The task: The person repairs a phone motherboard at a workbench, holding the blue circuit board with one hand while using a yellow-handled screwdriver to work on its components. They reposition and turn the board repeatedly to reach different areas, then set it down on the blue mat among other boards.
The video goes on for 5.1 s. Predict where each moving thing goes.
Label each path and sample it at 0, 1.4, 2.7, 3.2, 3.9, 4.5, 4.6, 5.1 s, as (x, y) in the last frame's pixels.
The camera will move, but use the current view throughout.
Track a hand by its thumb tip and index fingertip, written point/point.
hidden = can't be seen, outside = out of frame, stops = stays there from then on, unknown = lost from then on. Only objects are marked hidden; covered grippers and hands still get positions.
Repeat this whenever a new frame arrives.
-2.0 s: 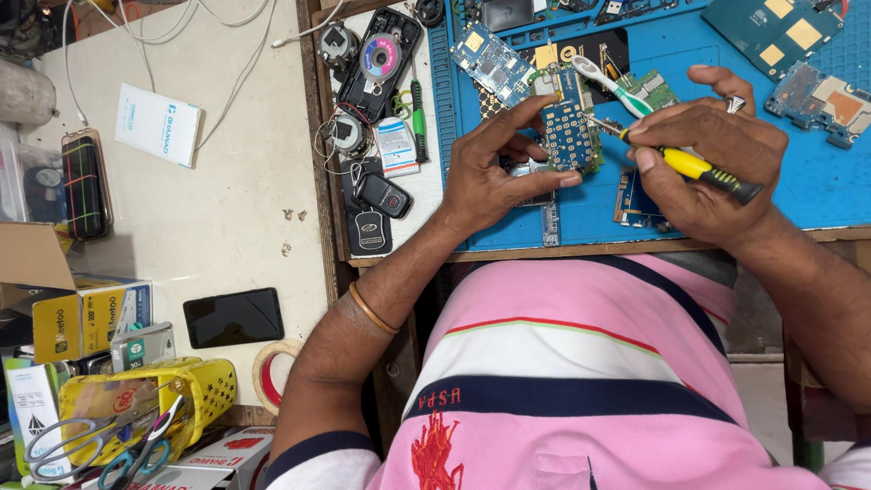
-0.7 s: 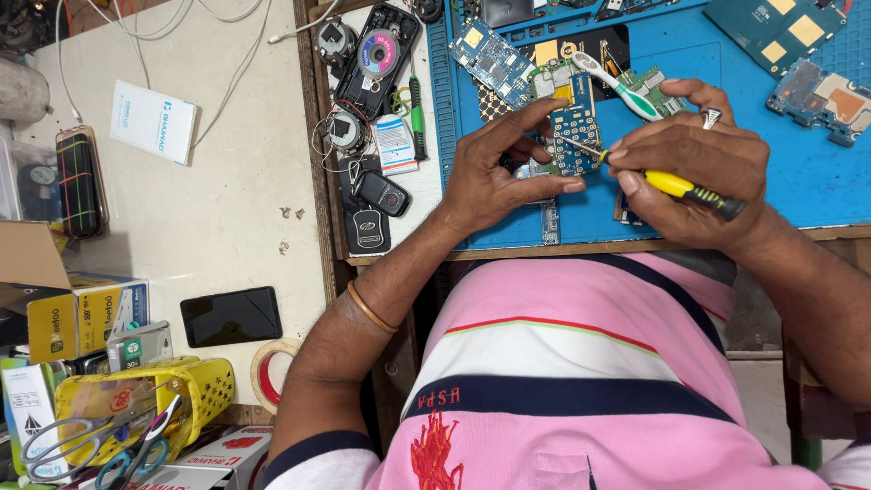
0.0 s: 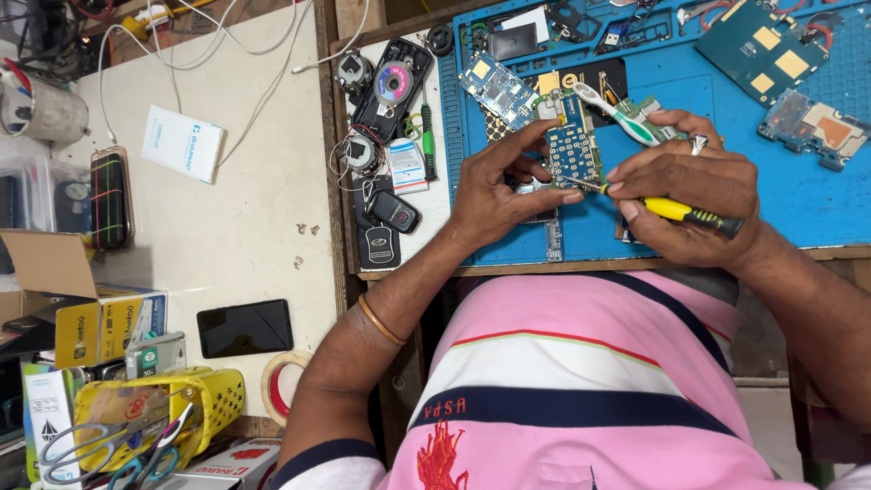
blue keypad circuit board: (570, 150) (549, 131) (570, 168) (581, 162) (576, 174) stops
yellow-handled screwdriver: (657, 206) (677, 174) (638, 182) (658, 167) (643, 164) (638, 173) stops
left hand: (573, 205)/(555, 121) (555, 178)/(538, 108) (576, 221)/(547, 154) (568, 203)/(533, 116) (568, 210)/(532, 167) (565, 215)/(538, 171) (566, 213)/(547, 165) (568, 211)/(566, 158)
right hand: (621, 203)/(623, 200) (642, 174)/(632, 170) (605, 184)/(609, 178) (623, 165)/(626, 162) (614, 173)/(606, 145) (605, 201)/(601, 156) stops

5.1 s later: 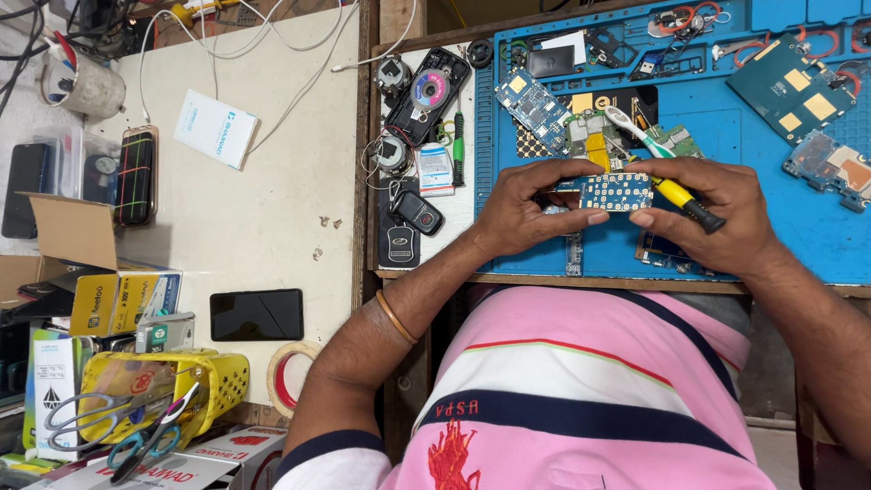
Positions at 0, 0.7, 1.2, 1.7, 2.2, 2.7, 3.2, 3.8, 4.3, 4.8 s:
blue keypad circuit board: (611, 191) (609, 193) (606, 195) (610, 195) (605, 192) (591, 192) (596, 191) (596, 190) (602, 197) (601, 189)
yellow-handled screwdriver: (670, 189) (667, 190) (665, 192) (668, 192) (666, 193) (650, 204) stops
left hand: (598, 221)/(600, 170) (593, 223)/(595, 177) (592, 222)/(592, 183) (595, 225)/(591, 184) (588, 217)/(583, 176) (584, 218)/(584, 170) (585, 217)/(594, 168) (586, 215)/(597, 166) (590, 225)/(602, 174) (588, 214)/(601, 164)
right hand: (635, 218)/(636, 169) (638, 216)/(631, 173) (640, 212)/(630, 174) (641, 214)/(634, 175) (635, 218)/(634, 173) (616, 236)/(618, 186) (612, 235)/(615, 183) (606, 237)/(619, 184) (603, 241)/(623, 191) (606, 232)/(623, 182)

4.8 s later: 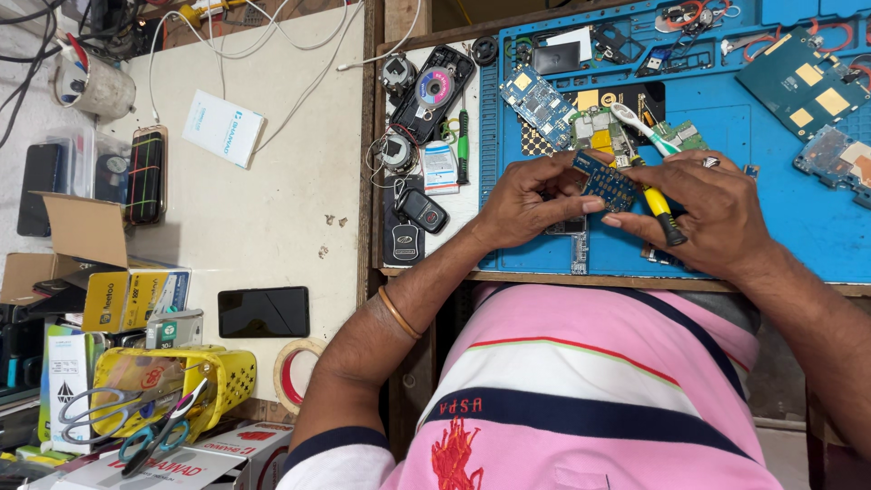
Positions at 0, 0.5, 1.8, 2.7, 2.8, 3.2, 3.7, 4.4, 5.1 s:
blue keypad circuit board: (607, 184) (608, 185) (604, 202) (598, 188) (598, 188) (603, 193) (602, 193) (614, 184) (608, 192)
left hand: (594, 209)/(607, 159) (593, 206)/(606, 159) (593, 200)/(607, 178) (579, 179)/(590, 159) (580, 181)/(592, 163) (586, 186)/(597, 169) (589, 187)/(597, 169) (602, 245)/(607, 154) (601, 236)/(602, 161)
right hand: (612, 227)/(629, 177) (611, 230)/(631, 182) (623, 211)/(629, 196) (609, 230)/(625, 164) (606, 235)/(622, 165) (608, 238)/(633, 158) (610, 238)/(629, 165) (621, 229)/(639, 165) (617, 242)/(633, 177)

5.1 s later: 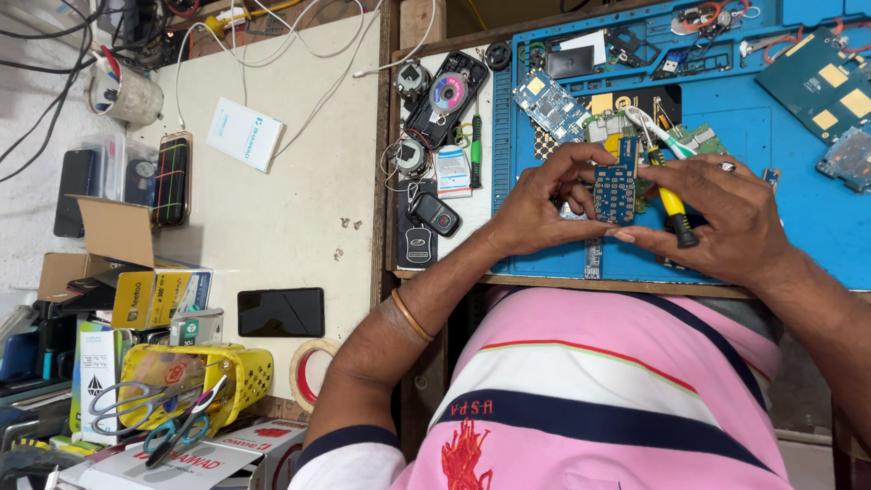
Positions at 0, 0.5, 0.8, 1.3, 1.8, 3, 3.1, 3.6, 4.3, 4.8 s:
blue keypad circuit board: (615, 189) (628, 206) (631, 205) (630, 205) (621, 201) (634, 191) stops
yellow-handled screwdriver: (668, 196) (685, 203) (688, 200) (687, 199) (675, 210) (685, 201) stops
left hand: (609, 233)/(609, 158) (614, 244)/(628, 177) (619, 248)/(633, 174) (618, 251)/(633, 175) (616, 248)/(621, 174) (620, 241)/(630, 159) (620, 242)/(630, 158) (622, 243)/(627, 160) (622, 245)/(627, 161) (621, 244)/(621, 167)
right hand: (625, 240)/(640, 173) (652, 207)/(655, 200) (655, 204)/(659, 200) (654, 204)/(660, 195) (641, 217)/(643, 204) (653, 208)/(651, 202) stops

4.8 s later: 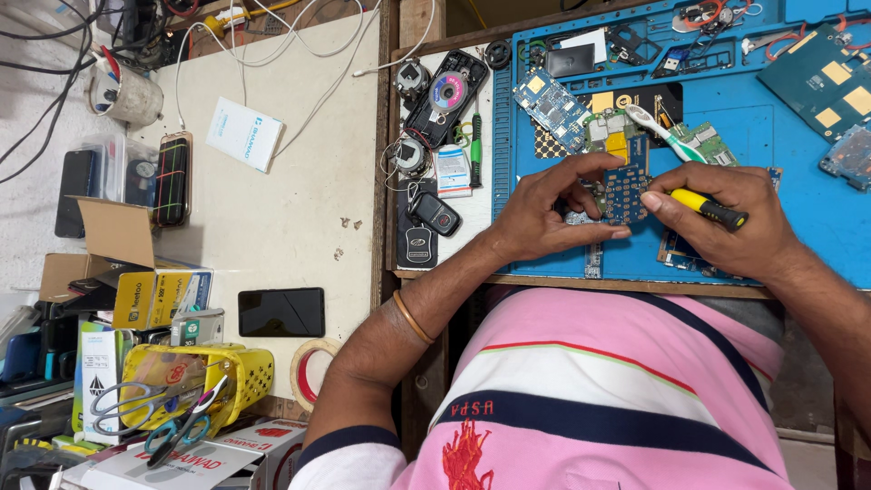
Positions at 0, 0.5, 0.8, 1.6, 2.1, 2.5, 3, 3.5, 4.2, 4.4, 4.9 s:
blue keypad circuit board: (626, 188) (617, 188) (616, 188) (632, 199) (638, 214) (636, 215) (631, 216) (621, 207) (629, 184) (636, 190) (650, 188)
yellow-handled screwdriver: (685, 199) (676, 205) (672, 209) (683, 221) (677, 235) (677, 234) (676, 236) (678, 225) hidden hidden hidden
left hand: (619, 241)/(618, 163) (613, 242)/(607, 164) (612, 241)/(600, 164) (614, 248)/(626, 165) (616, 253)/(635, 180) (615, 253)/(634, 180) (614, 259)/(625, 182) (614, 258)/(606, 181) (627, 240)/(618, 158) (634, 244)/(625, 162) (647, 244)/(640, 162)
right hand: (651, 203)/(648, 197) (644, 217)/(643, 200) (638, 227)/(643, 209) (650, 246)/(650, 236) (646, 267)/(650, 253) (647, 266)/(653, 256) (650, 264)/(647, 257) (653, 245)/(646, 243) outside outside outside

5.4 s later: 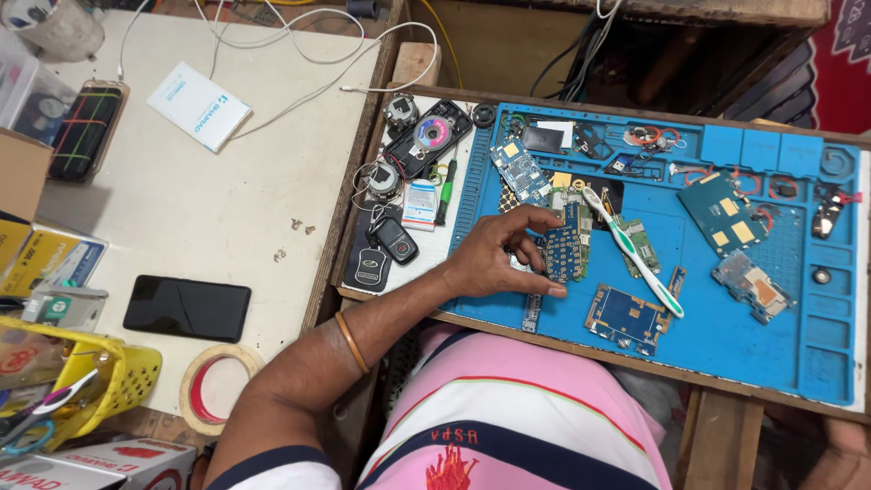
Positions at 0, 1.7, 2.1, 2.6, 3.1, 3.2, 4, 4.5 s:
blue keypad circuit board: (563, 249) (561, 245) (556, 248) (551, 236) (550, 231) (549, 229) (556, 246) (559, 243)
left hand: (552, 297)/(557, 228) (547, 287)/(558, 220) (544, 289)/(554, 221) (540, 275)/(546, 209) (540, 267)/(543, 203) (539, 268)/(542, 204) (542, 283)/(552, 217) (543, 278)/(554, 214)

